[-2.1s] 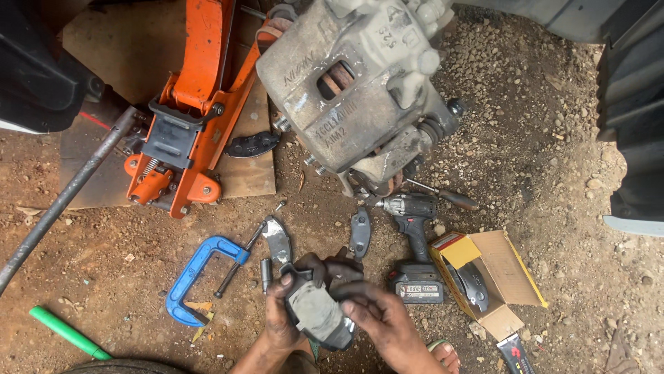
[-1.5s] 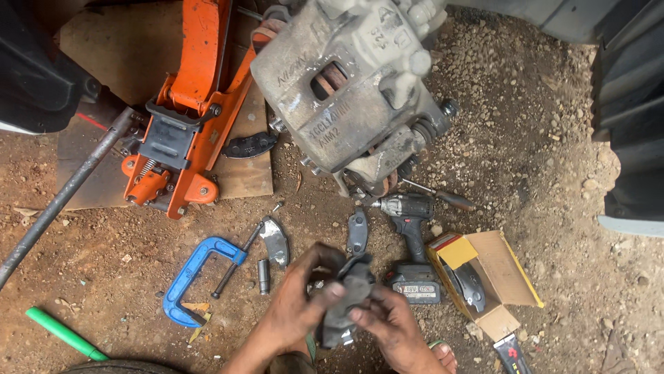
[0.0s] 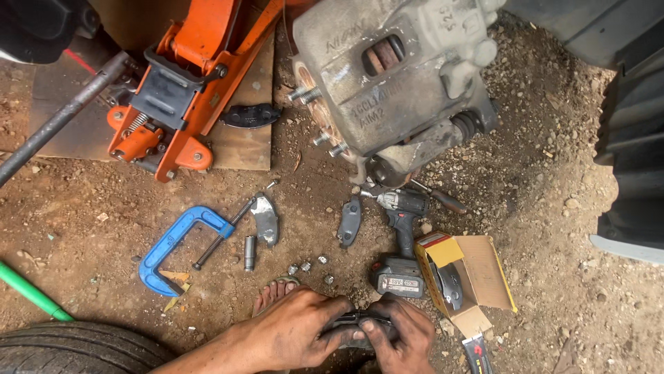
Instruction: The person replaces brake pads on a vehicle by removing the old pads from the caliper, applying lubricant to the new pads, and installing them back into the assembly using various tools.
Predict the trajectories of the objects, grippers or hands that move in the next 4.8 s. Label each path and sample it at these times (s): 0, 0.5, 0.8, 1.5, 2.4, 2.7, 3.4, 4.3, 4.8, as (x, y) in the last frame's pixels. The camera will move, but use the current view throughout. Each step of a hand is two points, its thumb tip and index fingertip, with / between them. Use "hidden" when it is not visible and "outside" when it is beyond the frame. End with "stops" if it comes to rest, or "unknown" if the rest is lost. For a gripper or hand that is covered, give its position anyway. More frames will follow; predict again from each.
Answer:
new brake pad with grey shim: (356, 322) (358, 325) (361, 332) (360, 309) (376, 284) (355, 252) (381, 256) (451, 129) (445, 122)
new grey-backed brake pad: hidden hidden hidden hidden hidden (392, 266) hidden (347, 173) (332, 162)
left hand: (358, 341)/(338, 327) (353, 347)/(353, 325) (353, 351)/(349, 338) (367, 309)/(352, 312) (371, 276)/(352, 293) (339, 243)/(349, 264) (395, 281)/(392, 270) (358, 197)/(347, 185) (352, 186)/(346, 178)
right hand: (367, 328)/(369, 317) (360, 339)/(365, 316) (358, 351)/(368, 331) (369, 294)/(375, 314) (381, 304)/(379, 288) (402, 270)/(380, 262) (390, 283)/(407, 270) (444, 152)/(455, 116) (442, 146)/(447, 107)

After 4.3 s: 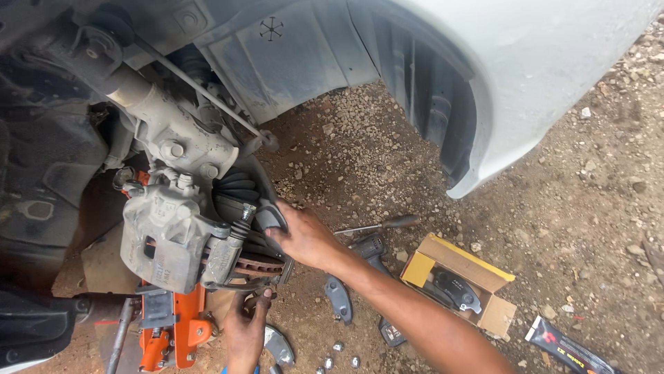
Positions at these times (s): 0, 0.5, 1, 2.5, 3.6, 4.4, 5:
new brake pad with grey shim: (270, 220) (263, 220) (263, 217) (259, 241) (255, 243) (254, 260) (282, 254)
new grey-backed brake pad: (252, 286) (241, 285) (242, 285) (216, 290) (193, 284) (133, 314) (239, 319)
left hand: (268, 297)/(265, 291) (265, 291)/(264, 285) (265, 291)/(266, 289) (212, 298)/(208, 301) (229, 283)/(170, 245) (165, 298)/(128, 269) (246, 329)/(244, 314)
right hand: (270, 239)/(274, 208) (265, 237)/(265, 207) (268, 236)/(271, 205) (258, 252)/(252, 238) (257, 253)/(246, 257) (250, 291)/(259, 248) (270, 283)/(286, 259)

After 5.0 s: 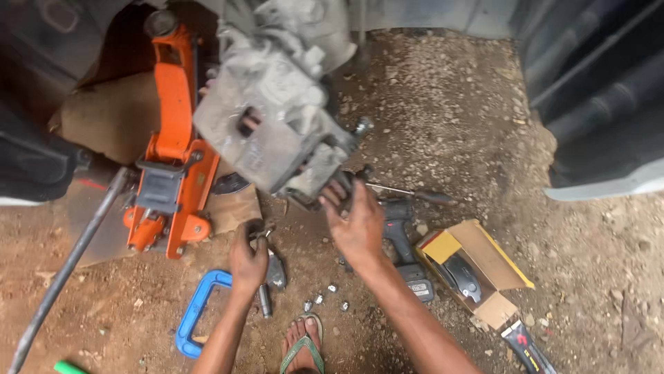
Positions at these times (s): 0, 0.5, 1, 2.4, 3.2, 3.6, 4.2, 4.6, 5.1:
new grey-backed brake pad: (254, 231) (245, 258) (250, 265) (276, 273) (283, 280) (277, 305) (302, 281) (273, 288) (273, 288)
grey metal shim with white patch: (275, 271) (268, 261) (265, 260) (264, 276) (264, 291) (234, 280) (214, 292) (215, 291) (216, 297)
worn black brake pad: (229, 184) (229, 184) (229, 184) (261, 280) (253, 296) (219, 285) (200, 296) (184, 298) (177, 306)
left hand: (260, 243)/(261, 227) (279, 272)/(257, 256) (284, 279)/(254, 253) (232, 305)/(243, 281) (254, 301)/(258, 279) (223, 311)/(242, 285) (208, 296)/(212, 289) (220, 298)/(232, 279) (220, 297)/(235, 288)
right hand: (319, 208)/(344, 189) (362, 214)/(380, 206) (263, 222)/(272, 232) (270, 283)/(294, 251) (288, 278)/(302, 258) (273, 295)/(287, 273) (299, 293)/(307, 267) (217, 307)/(218, 294) (229, 309)/(227, 295)

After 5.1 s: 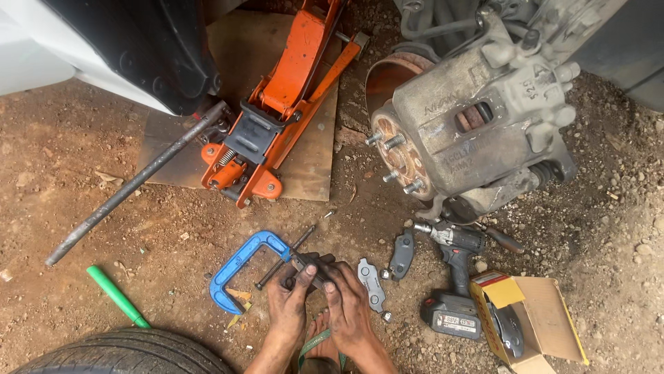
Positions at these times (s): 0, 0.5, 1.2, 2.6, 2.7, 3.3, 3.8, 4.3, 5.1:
new grey-backed brake pad: (370, 285) (376, 283) (381, 282) (341, 263) (338, 264) (321, 317) (384, 273) (397, 271) (475, 226)
grey metal shim with white patch: (309, 270) (352, 259) (366, 277) (334, 256) (332, 258) (319, 318) (386, 272) hidden hidden
worn black brake pad: (306, 273) (315, 277) (329, 240) stops
left hand: (314, 272)/(321, 267) (295, 260)/(321, 262) (321, 263)/(330, 255) (338, 265)/(335, 246) (339, 266)/(340, 248) (324, 313)/(331, 300) (365, 291)/(362, 282) (411, 295)/(416, 276) (417, 238)/(401, 196)
right hand: (331, 290)/(315, 271) (367, 265)/(360, 259) (360, 297)/(390, 275) (355, 272)/(378, 259) (357, 278)/(351, 291) (359, 341)/(368, 340) (421, 272)/(419, 268) (398, 293)/(410, 283) (467, 249)/(483, 246)

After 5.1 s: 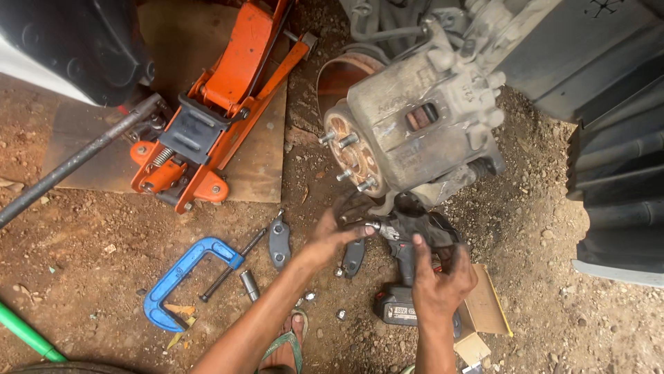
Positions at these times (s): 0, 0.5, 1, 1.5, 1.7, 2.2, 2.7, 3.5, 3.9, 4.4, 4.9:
new grey-backed brake pad: (423, 223) (409, 218) (407, 218) (404, 217) (402, 216) (407, 209) (404, 211) (399, 214) (405, 215) stops
left hand: (373, 237)/(356, 196) (381, 232)/(359, 193) (379, 231)/(361, 192) (388, 227)/(364, 199) (386, 228)/(364, 199) (384, 228)/(363, 198) (383, 224)/(368, 200) (381, 237)/(374, 217) (389, 241)/(376, 214) (381, 237)/(377, 214) (380, 229)/(379, 212)
right hand: (418, 245)/(432, 241) (405, 234)/(424, 250) (403, 233)/(436, 234) (411, 230)/(431, 224) (406, 231)/(421, 224) (398, 213)/(451, 208) (390, 227)/(454, 197) (391, 236)/(405, 237) (387, 231)/(401, 236) (388, 229)/(404, 236) (390, 229)/(407, 234)

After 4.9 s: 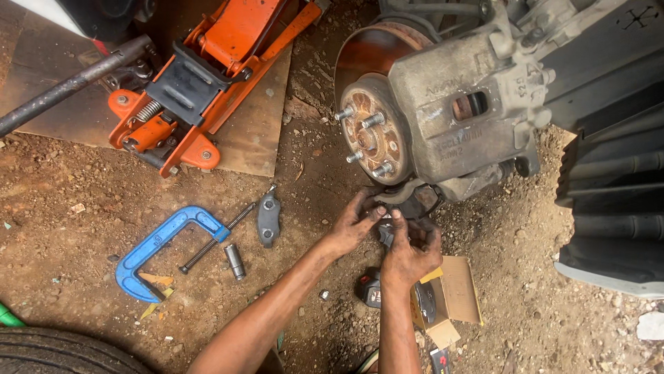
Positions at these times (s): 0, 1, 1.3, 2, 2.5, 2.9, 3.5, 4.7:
new grey-backed brake pad: (415, 202) (427, 218) (428, 222) (414, 217) (418, 230) (421, 249) (437, 237) (422, 224)
left hand: (387, 214)/(385, 197) (428, 230)/(434, 226) (443, 232)/(450, 223) (447, 222)/(444, 212) (427, 229)/(426, 222) (404, 276)/(425, 259) (387, 209)/(385, 196) (388, 217)/(388, 201)
right hand: (396, 215)/(413, 221) (413, 227)/(437, 230) (397, 226)/(429, 224) (382, 217)/(392, 221) (403, 241)/(432, 240) (414, 264)/(421, 253) (407, 221)/(428, 222) (401, 220)/(426, 218)

